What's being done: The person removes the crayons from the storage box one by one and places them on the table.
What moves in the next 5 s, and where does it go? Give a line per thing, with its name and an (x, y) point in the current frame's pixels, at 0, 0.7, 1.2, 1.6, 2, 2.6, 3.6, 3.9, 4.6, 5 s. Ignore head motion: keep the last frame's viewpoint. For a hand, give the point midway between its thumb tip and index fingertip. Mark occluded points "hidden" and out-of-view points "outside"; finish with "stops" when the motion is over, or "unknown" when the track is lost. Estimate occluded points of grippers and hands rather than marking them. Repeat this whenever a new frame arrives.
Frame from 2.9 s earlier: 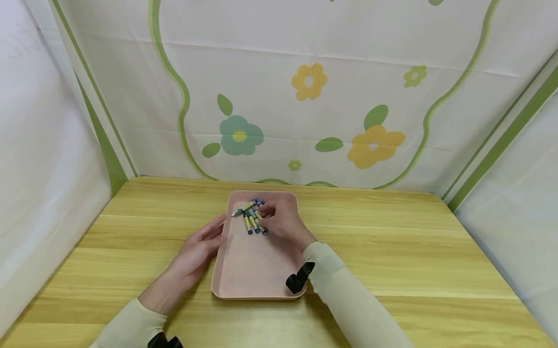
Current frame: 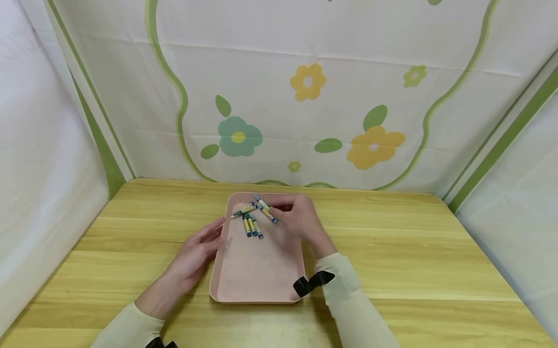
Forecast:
grey-blue crayon with yellow wrapper: (263, 205) (295, 195) (313, 192) (316, 192) (313, 202) (310, 210) stops
right hand: (264, 207) (296, 198) (315, 195) (319, 196) (316, 205) (314, 213) (314, 204) (312, 198) (303, 193) (294, 191)

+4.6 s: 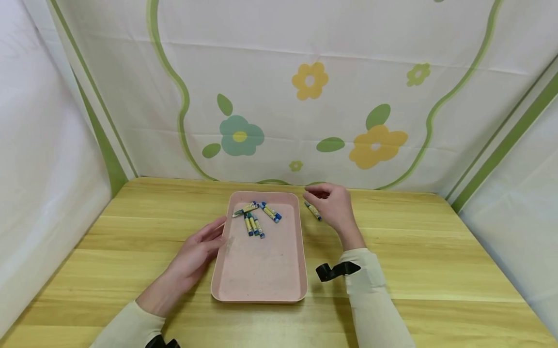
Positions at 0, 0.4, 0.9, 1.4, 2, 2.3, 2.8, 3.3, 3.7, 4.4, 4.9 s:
right hand: (305, 193) (296, 191) (285, 191) (277, 195) (270, 200) (268, 203) (265, 209) stops

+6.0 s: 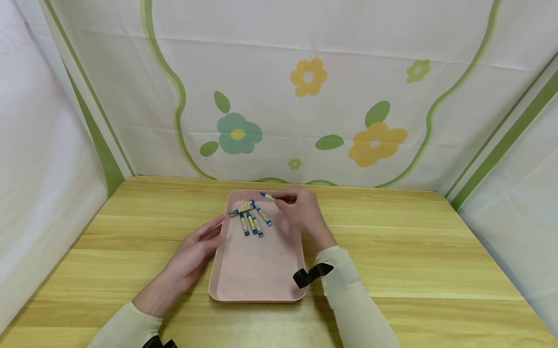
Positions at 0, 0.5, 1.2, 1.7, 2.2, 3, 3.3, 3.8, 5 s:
dark blue crayon with yellow wrapper: (270, 198) (276, 196) (294, 192) (303, 195) (314, 196) (314, 206) stops
right hand: (272, 200) (278, 198) (297, 194) (308, 196) (317, 197) (316, 205) (316, 206) (315, 206) (315, 193)

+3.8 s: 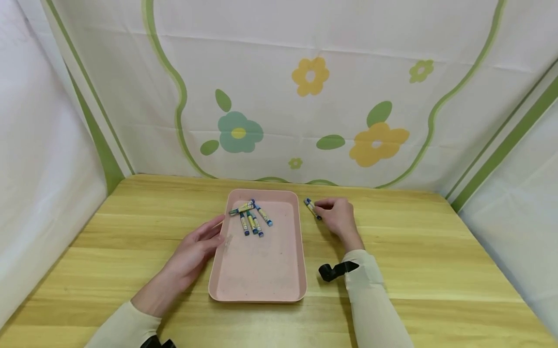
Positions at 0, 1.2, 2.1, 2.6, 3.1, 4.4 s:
right hand: (315, 207) (315, 193) (311, 184) (297, 186) (280, 188) (259, 196)

